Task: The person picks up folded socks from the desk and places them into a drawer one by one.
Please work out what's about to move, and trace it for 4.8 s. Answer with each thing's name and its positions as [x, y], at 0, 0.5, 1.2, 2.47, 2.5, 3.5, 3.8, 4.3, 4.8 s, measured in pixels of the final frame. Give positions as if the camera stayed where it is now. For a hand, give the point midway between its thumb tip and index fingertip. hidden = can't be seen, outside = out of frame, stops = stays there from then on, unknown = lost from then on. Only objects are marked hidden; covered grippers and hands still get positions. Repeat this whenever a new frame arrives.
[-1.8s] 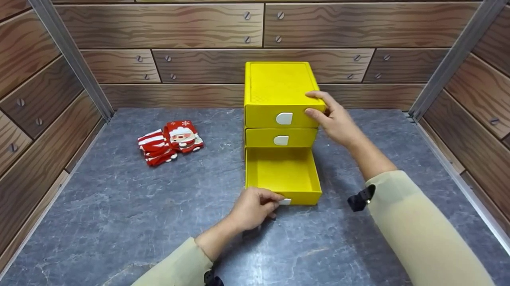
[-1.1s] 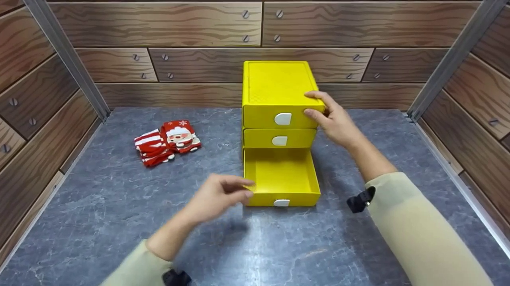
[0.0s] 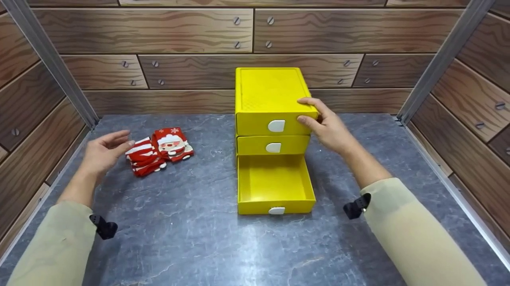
red and white striped folded socks: [145, 156] [145, 156] [144, 156] [146, 166] [147, 166] [233, 170] [263, 170] [289, 169] [295, 174]
left hand: [144, 141] [150, 152] [153, 158] [152, 167] [153, 166] [232, 167] [262, 169] [290, 169] [298, 174]

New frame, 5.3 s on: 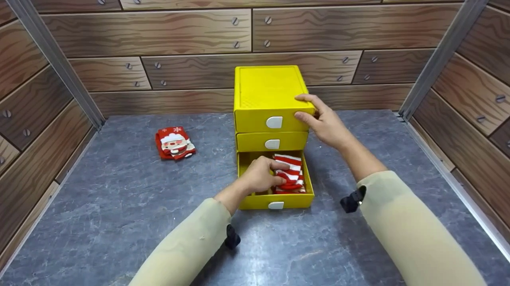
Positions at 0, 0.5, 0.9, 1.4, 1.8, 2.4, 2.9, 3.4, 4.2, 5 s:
red Santa-print folded socks: [175, 143] [175, 143] [175, 143] [175, 143] [175, 143] [175, 143] [175, 143] [175, 143] [178, 140] [186, 153]
left hand: [295, 177] [295, 180] [295, 181] [291, 176] [270, 166] [208, 147] [178, 136] [178, 146] [184, 149] [193, 158]

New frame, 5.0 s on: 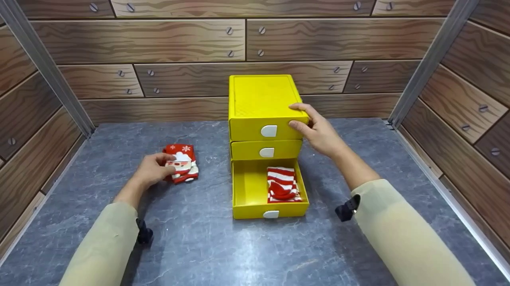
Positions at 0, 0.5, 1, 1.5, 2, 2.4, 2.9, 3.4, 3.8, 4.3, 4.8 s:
red Santa-print folded socks: [181, 163] [181, 163] [183, 163] [192, 171] [206, 175] [224, 186] [249, 185] stops
left hand: [186, 166] [189, 165] [193, 166] [199, 169] [213, 171] [228, 177] [253, 179] [259, 184] [261, 190] [254, 183] [265, 206]

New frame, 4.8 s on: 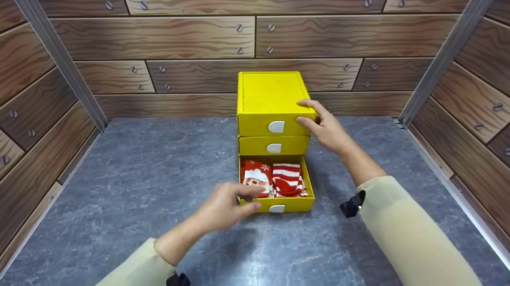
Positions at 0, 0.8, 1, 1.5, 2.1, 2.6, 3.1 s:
yellow drawer with white handle: [277, 204] [277, 204] [278, 202] [276, 193] [275, 186] [274, 175] [272, 165]
left hand: [271, 201] [282, 212] [284, 210] [282, 199] [280, 190] [279, 178] [277, 169]

